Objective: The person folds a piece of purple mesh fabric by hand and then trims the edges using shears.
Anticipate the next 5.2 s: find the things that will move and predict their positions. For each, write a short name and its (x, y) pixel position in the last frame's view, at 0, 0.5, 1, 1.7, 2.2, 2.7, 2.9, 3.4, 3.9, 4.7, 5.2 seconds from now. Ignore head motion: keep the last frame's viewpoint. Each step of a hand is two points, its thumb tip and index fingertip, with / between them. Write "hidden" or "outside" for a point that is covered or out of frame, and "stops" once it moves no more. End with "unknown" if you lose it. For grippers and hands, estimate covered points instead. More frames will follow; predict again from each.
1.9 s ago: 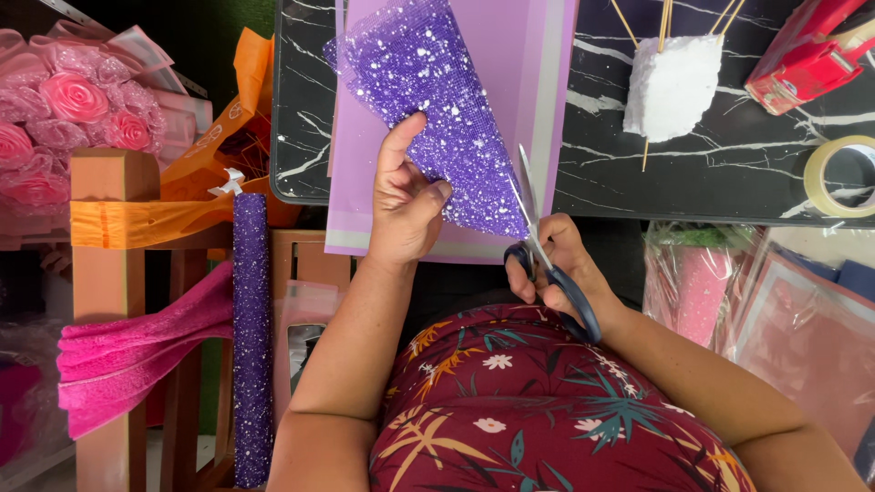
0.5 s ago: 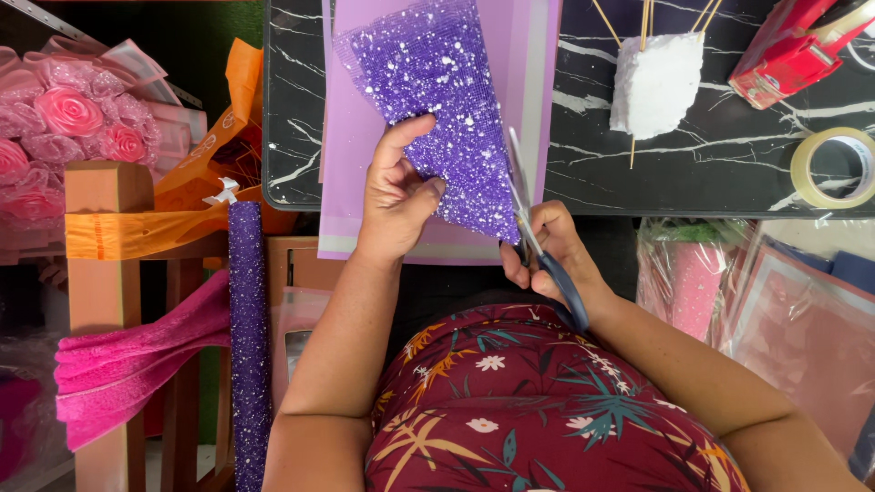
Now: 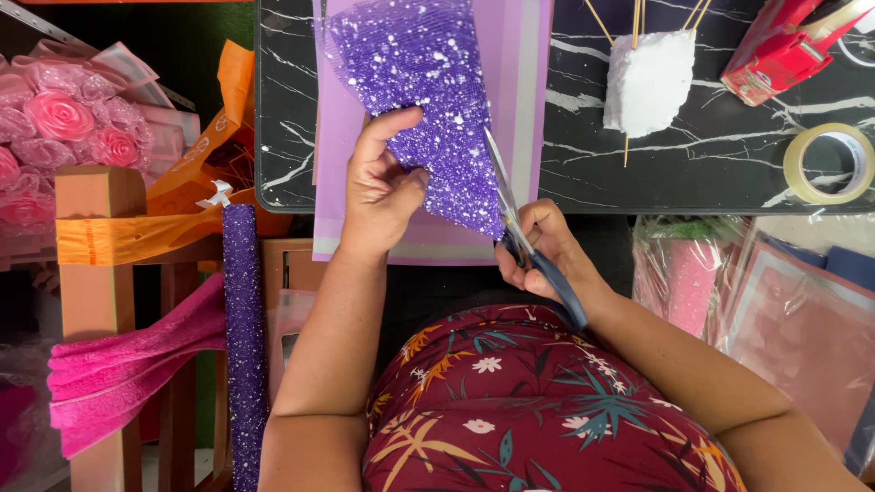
purple speckled mesh fabric: (429, 109) (439, 119) (435, 119) (450, 122) (446, 123) (444, 127) (435, 124) (428, 118) (413, 112) (398, 107) (410, 111)
left hand: (422, 175)/(413, 112) (447, 189)/(424, 123) (438, 189)/(426, 134) (437, 186)/(435, 131) (454, 188)/(448, 131) (443, 186)/(435, 133) (433, 186)/(423, 129) (425, 172)/(416, 123) (420, 174)/(398, 114) (407, 172)/(378, 113) (413, 173)/(391, 119)
right hand: (525, 283)/(519, 235) (534, 270)/(527, 227) (531, 270)/(538, 235) (533, 273)/(535, 229) (531, 268)/(539, 222) (530, 265)/(536, 228) (538, 278)/(533, 229) (534, 282)/(531, 230) (542, 283)/(535, 230) (519, 284)/(516, 241) (518, 271)/(517, 230)

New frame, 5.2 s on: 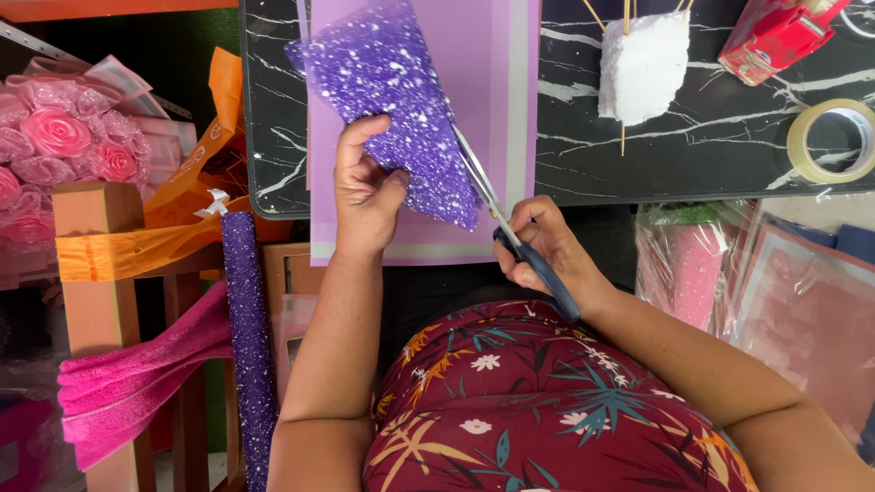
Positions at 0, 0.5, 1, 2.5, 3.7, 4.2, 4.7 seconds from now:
purple speckled mesh fabric: (398, 112) (409, 120) (408, 128) (431, 129) (435, 121) (442, 130) (440, 138)
blue-handled shears: (502, 223) (503, 220) (486, 240) (512, 207) (518, 212) (517, 208) (509, 210)
left hand: (405, 175)/(379, 121) (424, 184)/(399, 125) (430, 186)/(398, 126) (443, 196)/(421, 139) (433, 181)/(422, 134) (448, 192)/(433, 140) (447, 195)/(429, 143)
right hand: (514, 270)/(512, 228) (517, 268)/(514, 225) (490, 286)/(501, 236) (523, 249)/(525, 211) (532, 267)/(532, 223) (524, 254)/(529, 213) (521, 251)/(535, 225)

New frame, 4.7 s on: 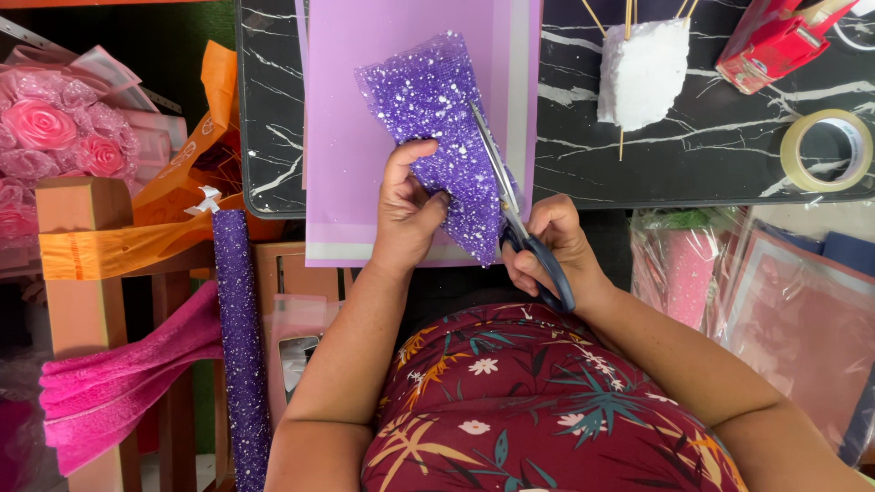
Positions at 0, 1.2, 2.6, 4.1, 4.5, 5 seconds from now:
purple speckled mesh fabric: (440, 139) (426, 137) (437, 148) (453, 168) (438, 147) (407, 131)
blue-handled shears: (510, 213) (509, 217) (508, 206) (514, 183) (540, 184) (500, 232)
left hand: (446, 196)/(430, 144) (430, 200)/(410, 144) (445, 207)/(426, 155) (447, 219)/(443, 180) (439, 215)/(416, 157) (422, 210)/(385, 144)
right hand: (522, 255)/(536, 229) (522, 270)/(519, 226) (513, 243)/(515, 211) (523, 233)/(525, 195) (550, 238)/(551, 194) (525, 292)/(519, 249)

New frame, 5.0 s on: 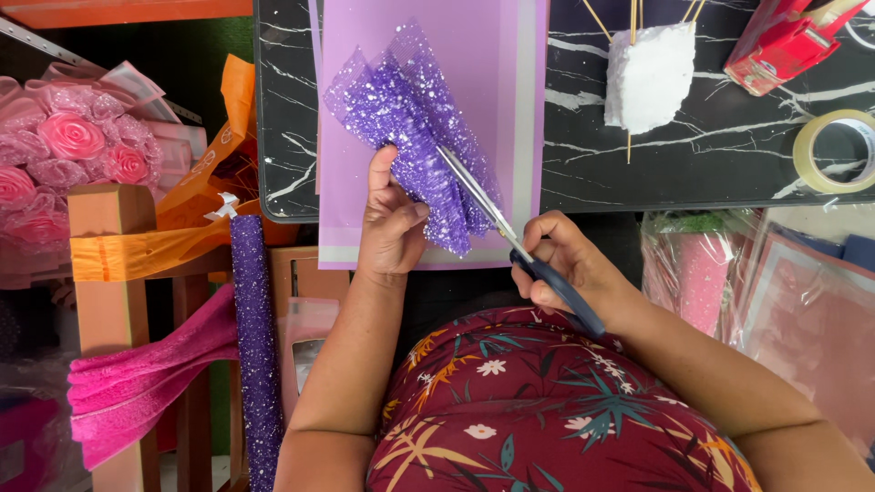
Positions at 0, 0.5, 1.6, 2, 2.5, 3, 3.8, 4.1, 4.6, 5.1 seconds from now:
purple speckled mesh fabric: (417, 137) (425, 144) (462, 163) (467, 182) (426, 150) (426, 164) (491, 184) (498, 184) (460, 162) (502, 99)
blue-handled shears: (507, 234) (509, 237) (514, 201) (566, 148) (504, 233) (504, 229) (566, 124) (572, 120) (616, 117) (566, 106)
left hand: (431, 213)/(396, 150) (433, 218)/(403, 157) (468, 223)/(449, 176) (461, 234)/(443, 185) (433, 217)/(400, 163) (431, 223)/(404, 169) (443, 229)/(478, 186) (450, 231)/(468, 166) (441, 196)/(432, 165) (500, 188)/(494, 130)
right hand: (531, 293)/(526, 251) (534, 292)/(523, 250) (524, 247)/(526, 215) (575, 211)/(576, 181) (527, 287)/(522, 251) (530, 288)/(526, 250) (513, 204)/(550, 137) (521, 193)/(555, 139) (541, 176)/(606, 112) (492, 185)/(552, 117)

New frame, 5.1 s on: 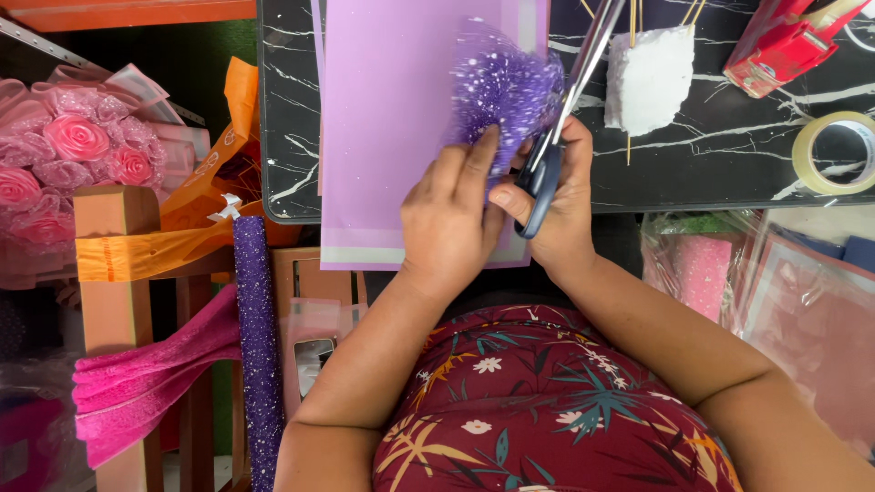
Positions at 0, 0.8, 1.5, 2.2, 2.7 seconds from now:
purple speckled mesh fabric: (500, 102) (482, 174) (483, 182) (385, 117) (384, 116)
blue-handled shears: (563, 109) (557, 116) (554, 122) (511, 203) (482, 227)
left hand: (499, 190)/(493, 133) (477, 186)/(445, 129) (459, 207)/(481, 179) (377, 144)/(349, 98) (374, 144)/(342, 100)
right hand: (491, 187)/(551, 120) (512, 194)/(538, 133) (514, 189)/(537, 135) (533, 269)/(500, 200) (511, 294)/(477, 232)

